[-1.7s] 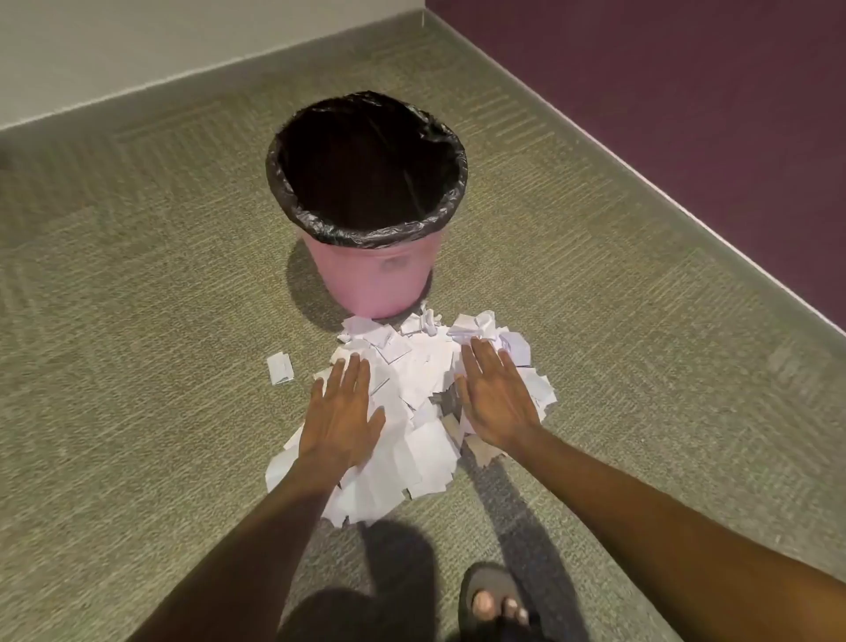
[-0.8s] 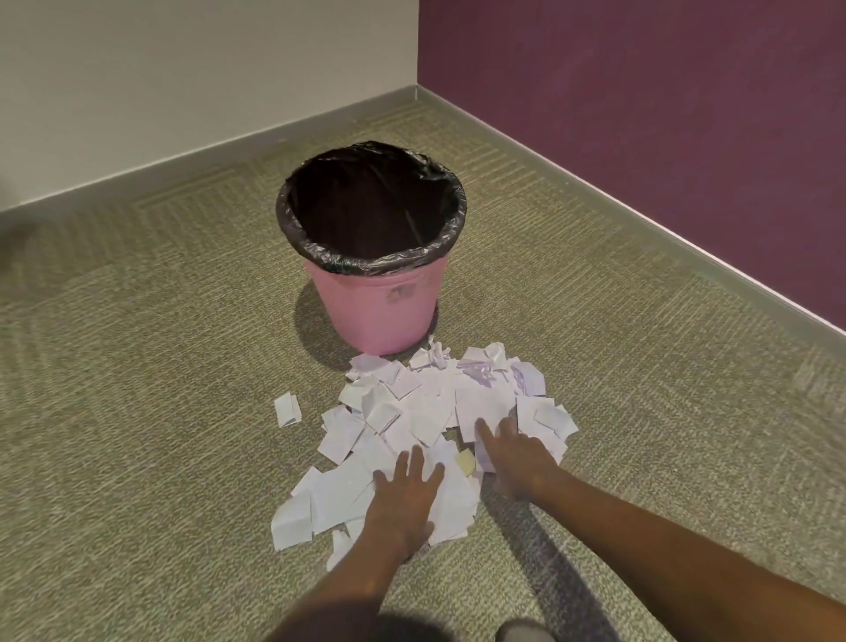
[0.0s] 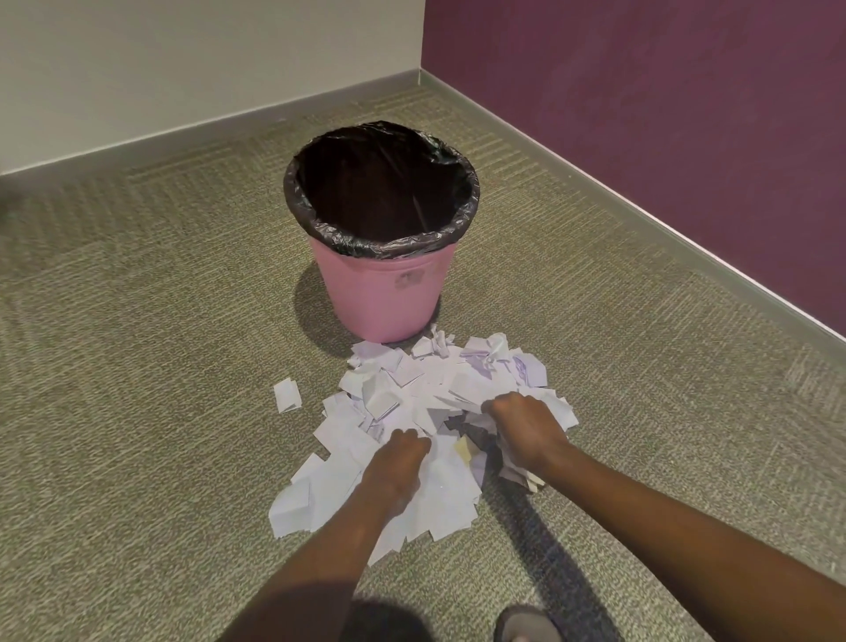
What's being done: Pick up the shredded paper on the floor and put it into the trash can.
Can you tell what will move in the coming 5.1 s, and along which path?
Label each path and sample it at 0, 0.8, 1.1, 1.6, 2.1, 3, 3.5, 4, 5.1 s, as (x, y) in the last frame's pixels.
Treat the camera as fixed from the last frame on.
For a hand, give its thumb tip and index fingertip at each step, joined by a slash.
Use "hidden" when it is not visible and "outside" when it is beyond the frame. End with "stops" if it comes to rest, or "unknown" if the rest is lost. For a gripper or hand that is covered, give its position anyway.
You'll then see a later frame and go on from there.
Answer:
bunch of white paper scraps: (430, 470) (419, 377) (411, 348) (352, 95) (365, 211) hidden hidden hidden hidden
bunch of white paper scraps: (486, 397) (517, 264) (495, 233) (459, 120) hidden hidden hidden hidden hidden
bunch of white paper scraps: hidden hidden hidden hidden hidden (374, 391) (385, 392) (381, 389) (349, 163)
bunch of white paper scraps: hidden hidden hidden hidden hidden (421, 389) (426, 380) (439, 376) (414, 134)
left hand: (409, 465)/(422, 444) (394, 360)/(395, 365) (382, 333)/(377, 342) (334, 94)/(324, 90) (339, 190)/(356, 174) (394, 408)/(362, 366) (382, 403)/(378, 379) (366, 402)/(373, 396) (339, 151)/(334, 137)
right hand: (514, 428)/(500, 428) (534, 256)/(526, 240) (510, 222)/(500, 210) (474, 124)/(470, 111) (435, 161)/(423, 152) (420, 419)/(423, 352) (437, 378)/(429, 354) (471, 369)/(475, 369) (446, 127)/(450, 131)

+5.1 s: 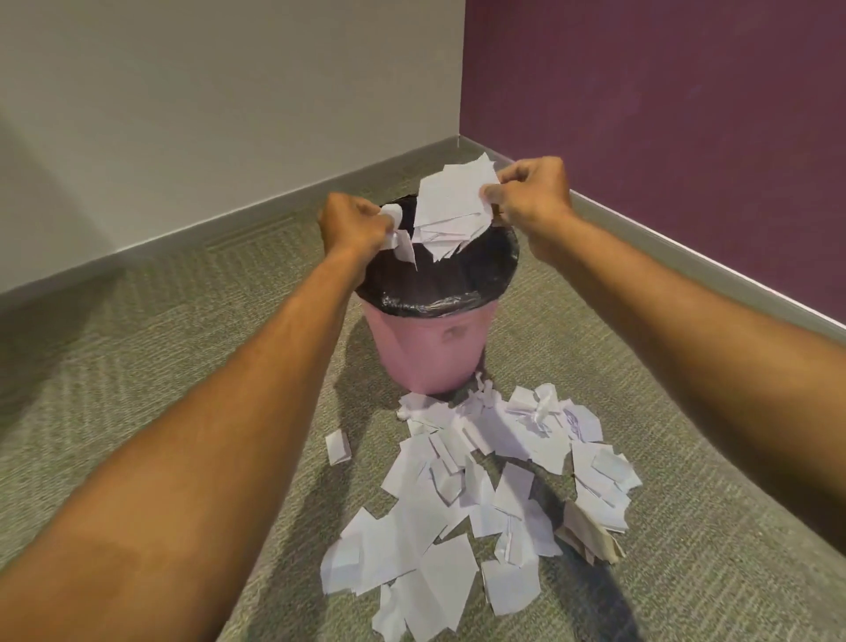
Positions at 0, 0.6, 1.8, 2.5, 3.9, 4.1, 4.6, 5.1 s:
bunch of white paper scraps: (383, 543) (383, 543) (417, 533) (412, 385) hidden hidden hidden hidden
bunch of white paper scraps: hidden (449, 474) (450, 458) (493, 358) hidden hidden hidden hidden
bunch of white paper scraps: hidden hidden hidden (417, 473) (417, 473) (417, 473) (430, 477) (446, 512)
bunch of white paper scraps: hidden hidden hidden (519, 528) (519, 528) (519, 528) (505, 513) (504, 516)
left hand: (388, 223)/(384, 212) (345, 381)/(344, 388) (411, 526)/(401, 504) (406, 367)/(403, 367) (438, 515)/(427, 489) (456, 526)/(439, 465) (438, 522)/(432, 468) (422, 488)/(426, 483)
right hand: (484, 197)/(489, 200) (477, 395)/(479, 395) (476, 488)/(460, 483) (505, 366)/(495, 365) (512, 515)/(487, 471) (535, 567)/(496, 476) (535, 543)/(499, 504) (518, 530)/(495, 492)

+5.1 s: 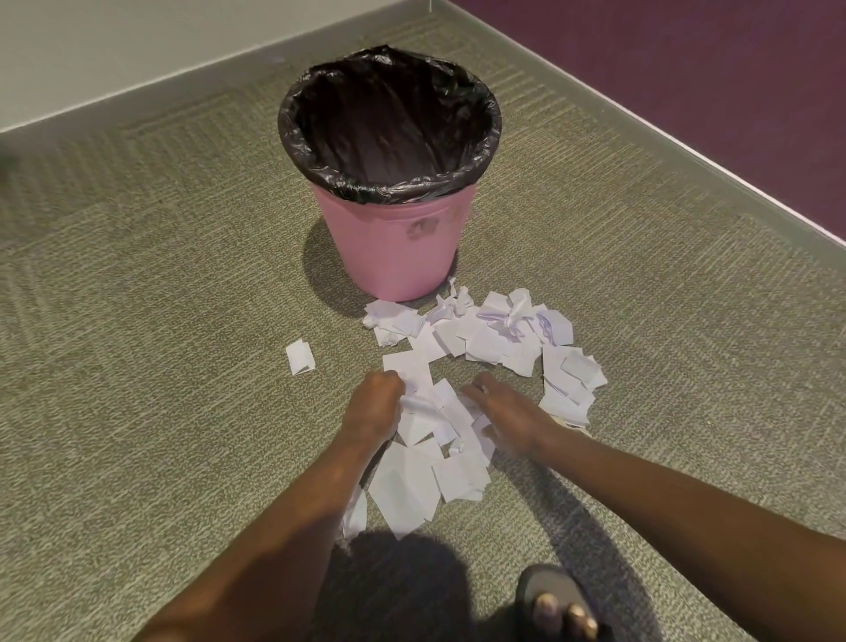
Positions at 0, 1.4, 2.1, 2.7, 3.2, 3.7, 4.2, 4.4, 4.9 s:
bunch of white paper scraps: (415, 416) (352, 28) hidden hidden hidden hidden hidden hidden hidden
bunch of white paper scraps: (473, 417) (473, 66) hidden hidden hidden hidden hidden hidden hidden
bunch of white paper scraps: hidden (426, 387) (426, 387) (426, 387) (425, 377) (424, 374) (414, 376) (412, 374) (410, 327)
bunch of tan and white paper scraps: (560, 437) (560, 437) (560, 437) (560, 437) (547, 418) (544, 397) (541, 399) (537, 401) (531, 332)
left hand: (390, 395)/(395, 389) (345, 79)/(335, 64) (318, 89)/(327, 136) (469, 439)/(450, 375) (467, 423)/(455, 380) (437, 398)/(453, 377) (425, 398)/(438, 390) (424, 389)/(435, 391) (397, 316)/(397, 304)
right hand: (486, 430)/(464, 395) (471, 85)/(474, 85) (481, 75)/(473, 101) (543, 429)/(561, 366) (545, 441)/(540, 394) (557, 409)/(543, 385) (551, 406)/(547, 399) (542, 406)/(540, 402) (511, 352)/(517, 343)

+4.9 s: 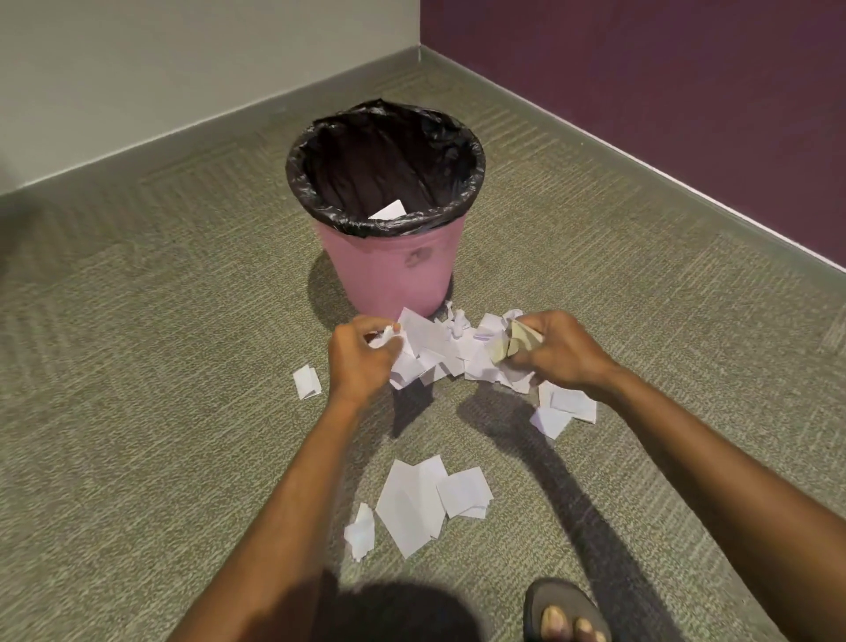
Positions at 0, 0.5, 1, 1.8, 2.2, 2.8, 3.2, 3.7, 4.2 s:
bunch of white paper scraps: (410, 347) (368, 186) (357, 157) hidden hidden hidden hidden hidden hidden
bunch of tan and white paper scraps: (516, 344) (452, 146) (399, 133) hidden hidden hidden hidden hidden hidden
bunch of white paper scraps: (392, 344) (392, 344) (392, 344) (391, 341) (391, 339) (402, 344) (408, 346) (411, 350) (419, 268)
bunch of white paper scraps: hidden (482, 348) (482, 348) (482, 348) (488, 349) (473, 349) (474, 352) (475, 343) (468, 232)
left hand: (397, 338)/(397, 327) (340, 160)/(338, 138) (347, 140)/(342, 122) (401, 319)/(398, 347) (426, 376)/(410, 331) (415, 367)/(399, 328) (402, 359)/(401, 349) (403, 365)/(406, 362) (415, 301)/(414, 287)
right hand: (504, 368)/(509, 359) (459, 177)/(451, 174) (409, 152)/(404, 140) (516, 230)/(512, 236) (488, 389)/(492, 318) (494, 367)/(477, 340) (499, 371)/(488, 369) (494, 360)/(485, 363) (474, 259)/(473, 263)

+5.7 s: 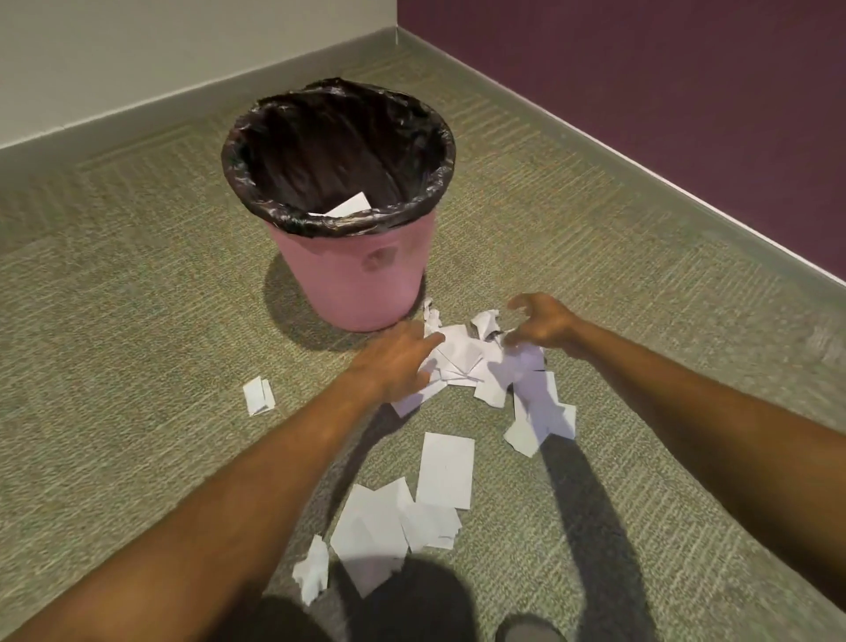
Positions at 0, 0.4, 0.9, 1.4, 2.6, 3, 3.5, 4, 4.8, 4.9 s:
bunch of white paper scraps: (449, 355) (464, 348) (464, 354) (426, 335) (191, 62) (235, 87) hidden hidden hidden hidden
bunch of white paper scraps: (509, 364) (497, 367) (496, 370) (475, 366) (328, 95) (348, 102) hidden hidden hidden hidden
small bunch of crumpled white paper: hidden hidden hidden hidden (478, 346) (478, 346) (478, 346) (478, 346) (504, 371) (519, 381)
left hand: (436, 368)/(443, 331) (465, 381)/(470, 314) (442, 368)/(457, 347) (414, 352)/(411, 355) (277, 103)/(257, 85) (300, 125)/(283, 113) (253, 84)/(263, 123) (398, 406)/(377, 387) (427, 423)/(434, 396) (425, 420)/(432, 400)
right hand: (509, 349)/(510, 311) (497, 369)/(482, 308) (498, 382)/(496, 352) (510, 360)/(499, 363) (384, 121)/(396, 112) (382, 121)/(396, 120) (399, 129)/(391, 141) (471, 319)/(469, 297) (503, 380)/(501, 372) (517, 387)/(514, 382)

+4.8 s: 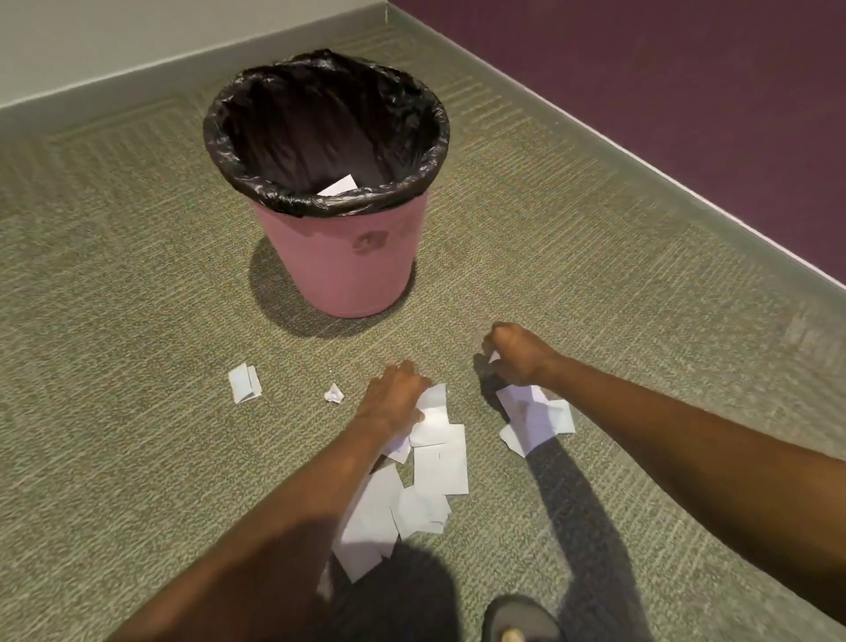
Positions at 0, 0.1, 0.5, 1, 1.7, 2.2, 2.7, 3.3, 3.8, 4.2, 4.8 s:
bunch of white paper scraps: (426, 413) (425, 416) (418, 412) (416, 430) (409, 369) (339, 163) (295, 145) hidden hidden hidden hidden
small bunch of crumpled white paper: (496, 357) (510, 367) (531, 394) (514, 414) (520, 385) (448, 188) (325, 141) hidden hidden hidden hidden
bunch of white paper scraps: hidden hidden hidden hidden (428, 489) (428, 489) (428, 489) (428, 489) (440, 478) (437, 471) (441, 461)
white paper scrap: hidden hidden hidden hidden (533, 423) (533, 423) (533, 423) (533, 423) (538, 416) (525, 405) (513, 405)
left hand: (418, 410)/(424, 383) (416, 406)/(423, 386) (414, 406)/(406, 390) (415, 424)/(401, 409) (408, 357)/(399, 342) (338, 140)/(328, 117) (293, 79)/(261, 81) (362, 285)/(352, 324) (418, 544)/(460, 443) (422, 512)/(459, 446) (412, 463)/(443, 439)
right hand: (494, 367)/(491, 358) (508, 373)/(505, 369) (528, 415)/(537, 383) (534, 426)/(514, 393) (513, 379)/(515, 372) (439, 188)/(443, 182) (347, 103)/(346, 87) (450, 248)/(444, 246) (541, 467)/(554, 396) (512, 439)/(541, 393) (524, 419)/(530, 388)

